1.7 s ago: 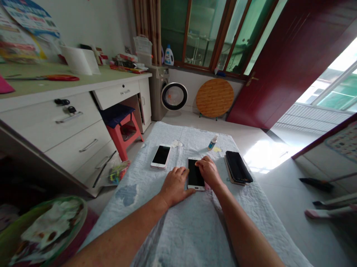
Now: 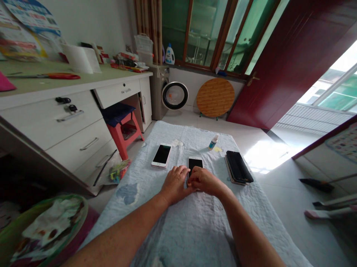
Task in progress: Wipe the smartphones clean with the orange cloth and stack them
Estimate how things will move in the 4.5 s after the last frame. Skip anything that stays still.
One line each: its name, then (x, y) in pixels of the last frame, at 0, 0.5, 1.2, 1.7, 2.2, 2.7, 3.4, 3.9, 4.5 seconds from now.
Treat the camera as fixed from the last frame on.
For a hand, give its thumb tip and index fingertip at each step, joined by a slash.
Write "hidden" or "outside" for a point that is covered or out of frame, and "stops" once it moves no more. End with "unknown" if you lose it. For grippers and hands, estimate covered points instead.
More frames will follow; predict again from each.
small orange cloth: (190, 177) (190, 180) (190, 158) (191, 156) (198, 157) (192, 170) (189, 167) (194, 179) (200, 157)
left hand: (195, 188)/(192, 172) (195, 187)/(188, 179) (196, 186)/(190, 169) (197, 186)/(192, 170) (197, 186)/(193, 170) (196, 186)/(192, 172) (196, 185)/(190, 166) (196, 186)/(192, 170) (197, 186)/(193, 170)
right hand: (193, 183)/(188, 187) (194, 179)/(188, 183) (192, 157)/(189, 159) (193, 155)/(190, 157) (199, 157)/(195, 158) (195, 169)/(190, 171) (193, 166)/(188, 168) (196, 178)/(192, 180) (200, 156)/(198, 157)

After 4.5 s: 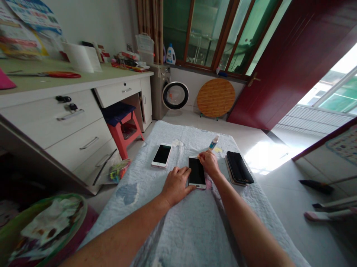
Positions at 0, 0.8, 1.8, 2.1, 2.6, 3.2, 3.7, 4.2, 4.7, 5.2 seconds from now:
small orange cloth: (200, 157) (194, 184) (195, 162) (190, 169) (191, 181) (203, 182) (207, 178) (205, 170) stops
left hand: (197, 187)/(193, 170) (196, 186)/(192, 170) (197, 187)/(192, 168) (194, 187)/(190, 164) (194, 185)/(193, 171) stops
right hand: (200, 156)/(198, 157) (199, 185)/(193, 186) (198, 164)/(193, 164) (193, 169)/(188, 171) (194, 184)/(189, 186) (206, 183)/(202, 184) (207, 178)/(206, 180) (205, 169)/(204, 171) stops

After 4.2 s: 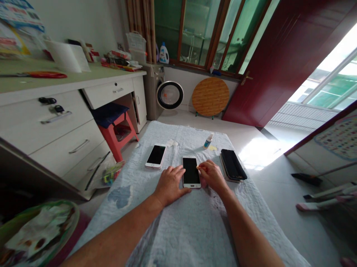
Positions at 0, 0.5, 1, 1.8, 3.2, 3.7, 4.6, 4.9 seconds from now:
small orange cloth: (199, 169) (199, 169) (198, 169) (198, 171) (201, 188) (199, 167) (199, 162) (200, 172)
right hand: (200, 168)/(198, 169) (199, 167)/(198, 170) (198, 167)/(197, 169) (198, 167)/(197, 169) (200, 183)/(199, 185) (198, 164)/(197, 167) (199, 160)/(197, 164) (201, 169)/(199, 172)

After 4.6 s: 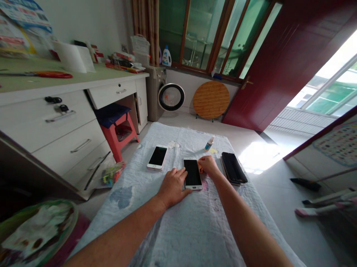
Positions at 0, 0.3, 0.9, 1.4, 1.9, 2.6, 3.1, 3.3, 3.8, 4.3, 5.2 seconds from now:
small orange cloth: (200, 165) (201, 174) (205, 195) (203, 185) (200, 163) (193, 157) (182, 157) (182, 158) (183, 157) (182, 164) (183, 161)
right hand: (200, 163)/(198, 166) (202, 171)/(199, 174) (205, 188)/(202, 192) (203, 179)/(201, 183) (199, 160)/(198, 162) (194, 158)/(193, 161) (183, 159)/(182, 161) (183, 160)/(180, 160) (184, 159)/(182, 160) (184, 167)/(182, 168) (183, 161)/(183, 163)

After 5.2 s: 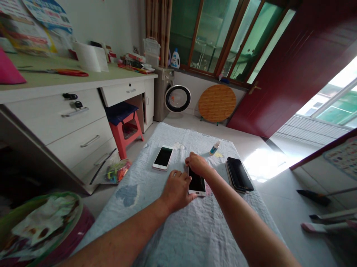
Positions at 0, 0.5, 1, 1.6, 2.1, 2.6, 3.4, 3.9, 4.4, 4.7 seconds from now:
small orange cloth: (187, 163) hidden hidden hidden (196, 195) (195, 193) (195, 193) (205, 193) (194, 193) (204, 194)
left hand: (197, 197)/(192, 180) (195, 195)/(188, 166) (190, 192)/(188, 163) (191, 195)/(194, 172) (187, 192)/(196, 179) (193, 187)/(196, 180) stops
right hand: (188, 163)/(187, 166) (189, 174)/(189, 177) (189, 189)/(186, 190) (190, 192)/(186, 195) (197, 194)/(195, 198) (197, 193)/(196, 196) (197, 195)/(196, 200) (208, 194)/(205, 196) (196, 192)/(194, 197) (206, 192)/(204, 195)

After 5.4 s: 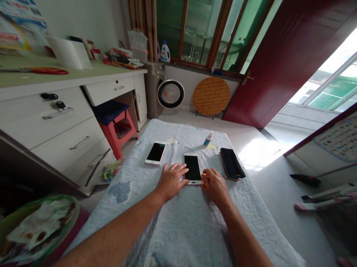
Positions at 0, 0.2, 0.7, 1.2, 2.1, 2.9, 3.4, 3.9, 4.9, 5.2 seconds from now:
pink-backed smartphone with white front: (192, 169) (192, 169) (192, 169) (191, 168) (187, 165) stops
small orange cloth: (203, 179) (203, 179) (204, 179) (202, 176) (200, 177) (201, 180) (199, 177) (194, 177) (191, 169) (186, 175)
left hand: (188, 181)/(190, 171) (188, 181)/(189, 171) (187, 181)/(189, 171) (190, 184)/(187, 173) (189, 180)/(185, 175) (183, 176)/(184, 164) (191, 180)/(185, 165) (190, 181)/(184, 168) stops
right hand: (205, 175)/(202, 177) (199, 184)/(201, 181) (208, 181)/(202, 181) (200, 175)/(198, 177) (197, 174)/(193, 170) (199, 180)/(196, 179) (193, 173)/(194, 174) (194, 174)/(194, 176) (192, 171)/(189, 173) (189, 179)/(184, 181)

